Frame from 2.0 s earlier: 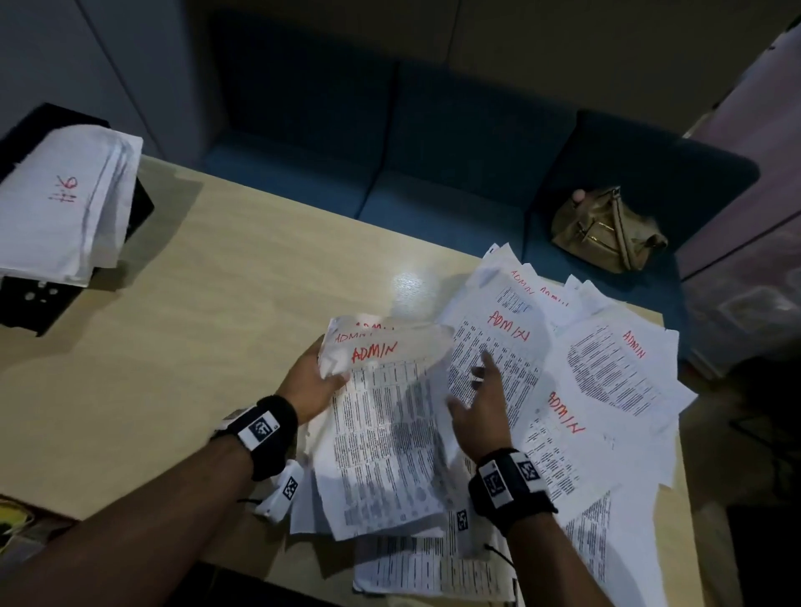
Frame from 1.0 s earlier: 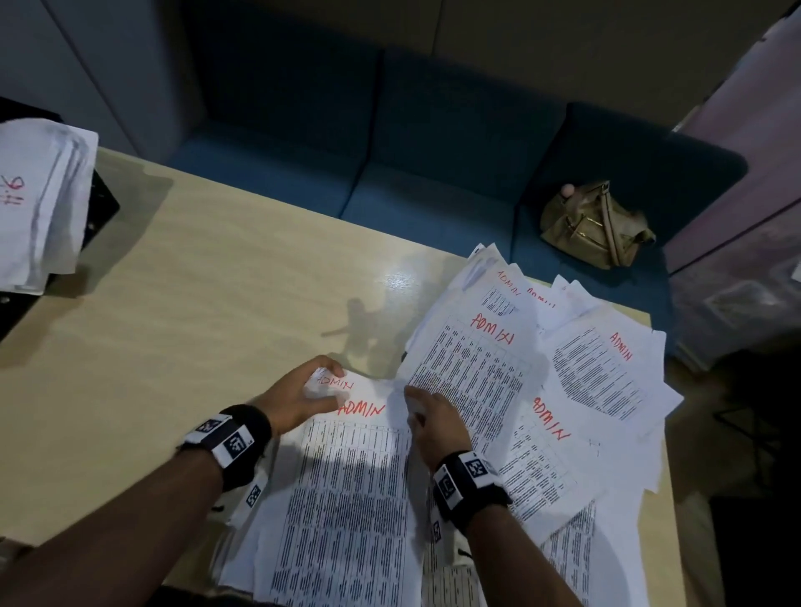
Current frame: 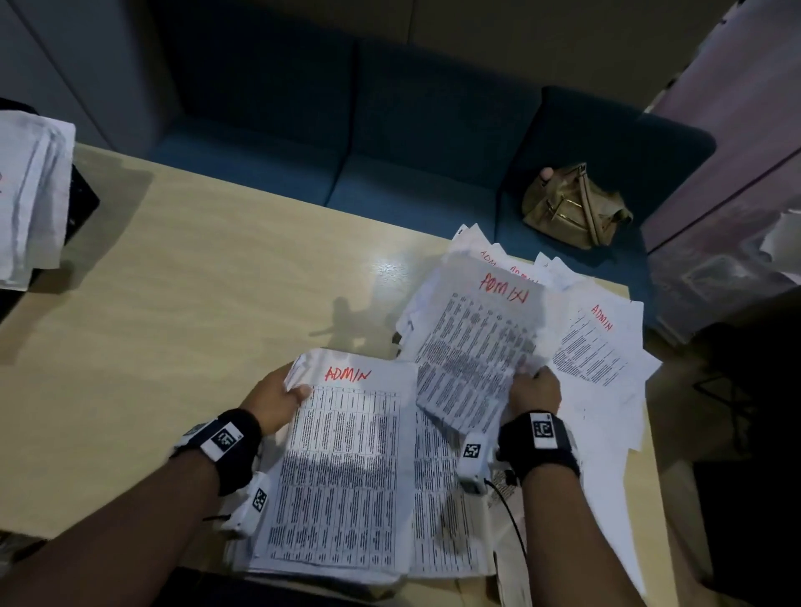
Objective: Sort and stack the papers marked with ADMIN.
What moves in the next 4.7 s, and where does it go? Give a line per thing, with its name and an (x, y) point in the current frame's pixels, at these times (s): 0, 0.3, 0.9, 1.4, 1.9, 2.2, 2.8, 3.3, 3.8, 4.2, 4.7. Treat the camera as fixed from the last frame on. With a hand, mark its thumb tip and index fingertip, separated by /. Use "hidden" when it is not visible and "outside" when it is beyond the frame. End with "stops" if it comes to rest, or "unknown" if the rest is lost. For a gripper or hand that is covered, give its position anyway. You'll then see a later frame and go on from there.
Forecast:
thick stack of ADMIN papers: (338, 469) (309, 460) (307, 463) (319, 444) (348, 458) (355, 432) (385, 423) (368, 469) (385, 471) (373, 472) (348, 473)
printed sheet with large red ADMIN: (482, 344) (463, 432) (428, 463) (463, 405) (348, 495) (350, 448) (389, 422) (371, 475) (398, 473) (383, 452) (345, 473)
left hand: (307, 385)/(310, 367) (267, 376)/(276, 357) (261, 384)/(266, 365) (279, 364)/(283, 358) (303, 373)/(322, 377) (331, 378)/(330, 360) (331, 401)/(338, 379) (325, 371)/(331, 374) (311, 386)/(316, 387) (331, 405)/(308, 384) (327, 381)/(334, 345)
right hand: (523, 367)/(526, 376) (522, 430)/(523, 433) (460, 430)/(475, 430) (495, 379)/(509, 372) (414, 409)/(416, 407) (429, 383)/(428, 380) (457, 374)/(451, 365) (415, 422)/(422, 409) (459, 426)/(458, 419) (458, 421)/(456, 413) (424, 385)/(445, 362)

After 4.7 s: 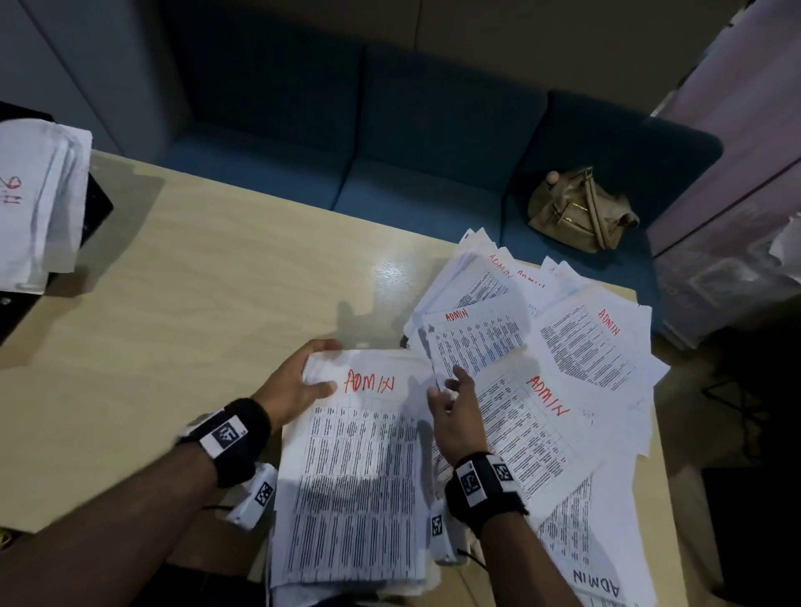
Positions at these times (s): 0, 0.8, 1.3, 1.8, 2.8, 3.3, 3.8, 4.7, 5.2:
thick stack of ADMIN papers: (357, 476) (351, 425) (349, 429) (350, 426) (359, 455) (364, 480) (360, 467) stops
printed sheet with large red ADMIN: (357, 476) (351, 425) (349, 429) (350, 426) hidden hidden hidden hidden hidden
printed sheet with large red ADMIN: (526, 438) (504, 446) (490, 377) (477, 378) (356, 449) (363, 476) (362, 463) (367, 461) (370, 459)
printed sheet with blue Admin: hidden hidden hidden hidden (562, 469) (562, 469) (539, 470) (548, 475) (525, 480)
left hand: (336, 384)/(344, 348) (314, 382)/(310, 367) (312, 384)/(311, 369) (311, 378)/(311, 368) (345, 375)/(333, 333) (355, 394)/(357, 356) (328, 394)/(323, 364) (328, 393)/(327, 374) (330, 391)/(326, 373)
right hand: (432, 388)/(453, 366) (553, 439)/(599, 449) (523, 319)/(538, 319) (509, 338)/(512, 336) (417, 393)/(430, 375) (408, 384)/(415, 379) (524, 390)/(534, 376) (578, 428)/(629, 451) (573, 435)/(609, 431)

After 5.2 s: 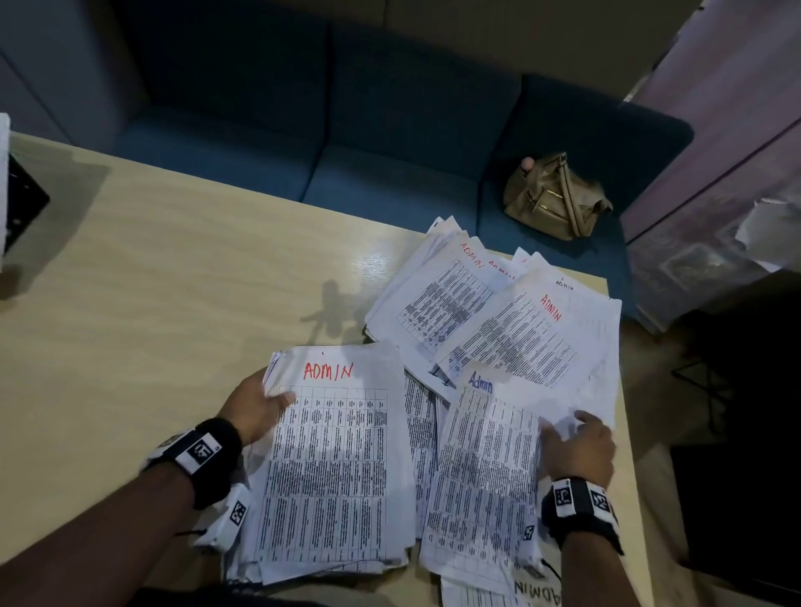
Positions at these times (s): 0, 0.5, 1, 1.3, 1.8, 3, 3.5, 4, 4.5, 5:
thick stack of ADMIN papers: (332, 466) (329, 465) (331, 463) (330, 464) (308, 469) (318, 486) (324, 482) (324, 477) (328, 466) (322, 481)
printed sheet with large red ADMIN: (332, 466) (329, 465) (331, 463) (330, 464) (308, 469) hidden hidden hidden hidden hidden
printed sheet with blue Admin: (494, 476) (505, 446) (481, 396) (483, 389) (420, 453) (311, 485) (320, 481) (319, 478) hidden hidden
printed sheet with small red ADMIN: (523, 340) (523, 340) (499, 308) (508, 305) (385, 338) hidden hidden hidden hidden hidden
sheet marked ADMIN and IT: (444, 304) (444, 304) (444, 304) (444, 304) (444, 304) (444, 304) (446, 312) (468, 302) (329, 449) (310, 499)
left hand: (293, 393)/(290, 374) (292, 393)/(291, 374) (292, 394)/(294, 370) (293, 393)/(293, 372) (291, 379)/(293, 383) (297, 397)/(316, 362) (292, 402)/(306, 367) (287, 385)/(300, 361) (280, 345)/(282, 340) (305, 372)/(310, 361)
right hand: (543, 427)/(578, 422) (556, 391)/(565, 402) (536, 368)/(538, 375) (556, 347)/(581, 337) (485, 339)/(488, 357) (341, 372)/(340, 349) (452, 374)/(504, 360) (513, 342)/(532, 339) (416, 433)/(420, 409) (386, 381)/(408, 329)

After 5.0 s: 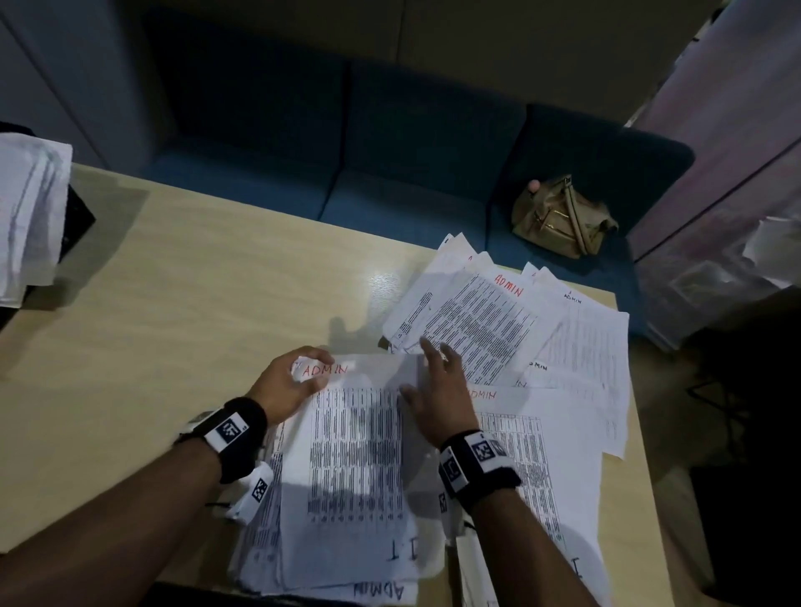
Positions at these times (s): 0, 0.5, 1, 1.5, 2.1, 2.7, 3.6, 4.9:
thick stack of ADMIN papers: (344, 482) (342, 482) (347, 481) (349, 484) (351, 484) (333, 483) (335, 456) (335, 455)
sheet marked ADMIN and IT: (357, 461) (347, 459) (368, 456) (367, 479) (356, 502) hidden hidden hidden
sheet marked ADMIN and IT: (532, 476) (532, 476) (513, 477) (513, 487) (539, 453) (343, 442) (347, 417) (348, 452)
printed sheet with red ADMIN: hidden hidden hidden hidden hidden (536, 515) (510, 508) (545, 510)
left hand: (328, 377)/(333, 367) (324, 413)/(324, 397) (322, 412)/(325, 394) (323, 411)/(324, 394) (323, 409)/(316, 398) (306, 400)/(293, 394) (291, 399)/(282, 383) (288, 400)/(279, 387)
right hand: (404, 387)/(425, 337) (412, 374)/(415, 361) (540, 463)/(588, 455) (548, 473)/(580, 468) (599, 434)/(593, 429) (406, 409)/(403, 381) (519, 451)/(575, 454) (580, 467)/(597, 468)

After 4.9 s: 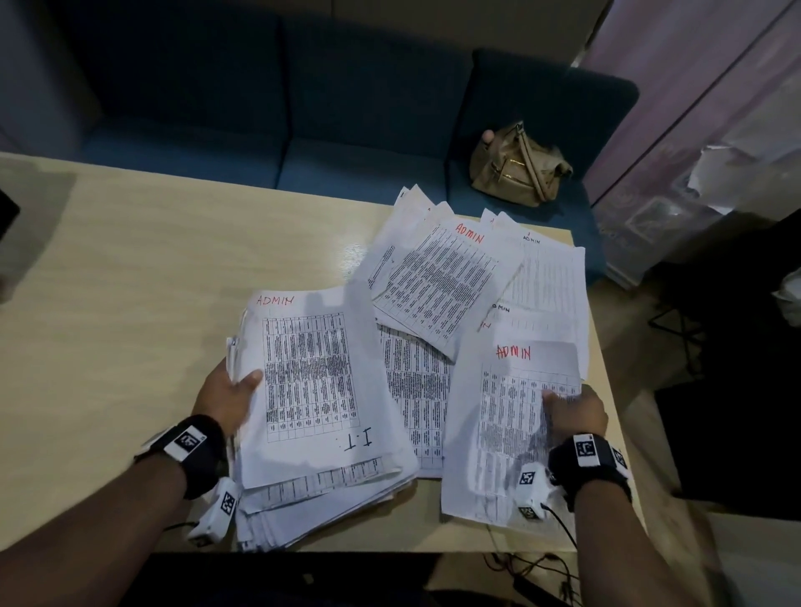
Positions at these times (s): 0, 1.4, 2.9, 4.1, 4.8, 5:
thick stack of ADMIN papers: (315, 413) (322, 412) (321, 429) (301, 433) (324, 426) (324, 429)
printed sheet with red ADMIN: (516, 428) (313, 404) (321, 422) hidden hidden hidden
printed sheet with red ADMIN: (442, 282) (442, 282) (430, 267) (321, 364) (319, 414) (320, 417)
left hand: (260, 367)/(250, 356) (274, 368)/(265, 358) (266, 362)/(261, 358) (285, 365)/(278, 341) (292, 364)/(291, 347) (292, 367)/(297, 350)
right hand: (547, 390)/(563, 390) (338, 336)/(383, 299) (464, 328)/(470, 318) (378, 293)/(398, 261) (416, 323)/(428, 310) (438, 333)/(458, 320)

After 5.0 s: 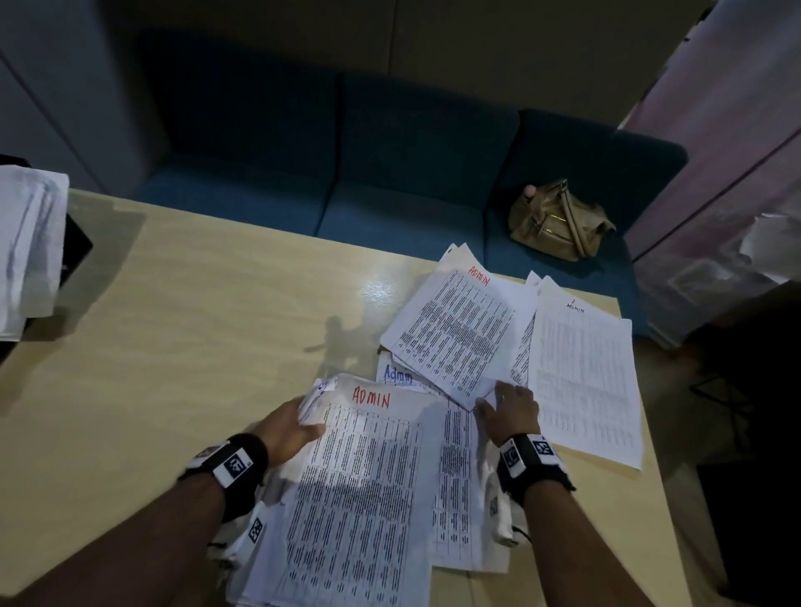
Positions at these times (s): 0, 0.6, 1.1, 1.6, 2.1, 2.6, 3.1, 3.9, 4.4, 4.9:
thick stack of ADMIN papers: (353, 498) (356, 494) (355, 494) (356, 496) (330, 526) (330, 522) (329, 519) (340, 523) (326, 503) (358, 488)
printed sheets with small red ADMIN: (459, 328) (448, 319) (483, 274) (557, 165) (453, 362) (450, 398) (434, 412) (404, 403) (410, 460) (376, 478)
printed sheet with blue Admin: (458, 476) (458, 476) (481, 430) (514, 384) (394, 491) (372, 512) (354, 520) (341, 528) (310, 503) hidden
left hand: (327, 426)/(333, 407) (325, 424)/(327, 402) (323, 427)/(326, 408) (326, 425)/(320, 405) (324, 422)/(329, 415) (342, 446)/(331, 411) (343, 448)/(325, 412) (332, 471)/(324, 420) (328, 430)/(332, 408) (309, 380)/(315, 390)
right hand: (476, 401)/(497, 387) (475, 382)/(488, 363) (539, 308)/(549, 289) (610, 287)/(631, 257) (499, 403)/(504, 387) (490, 445)/(505, 411) (477, 420)/(511, 399) (467, 389)/(471, 376) (473, 437)/(479, 420) (444, 434)/(443, 409)

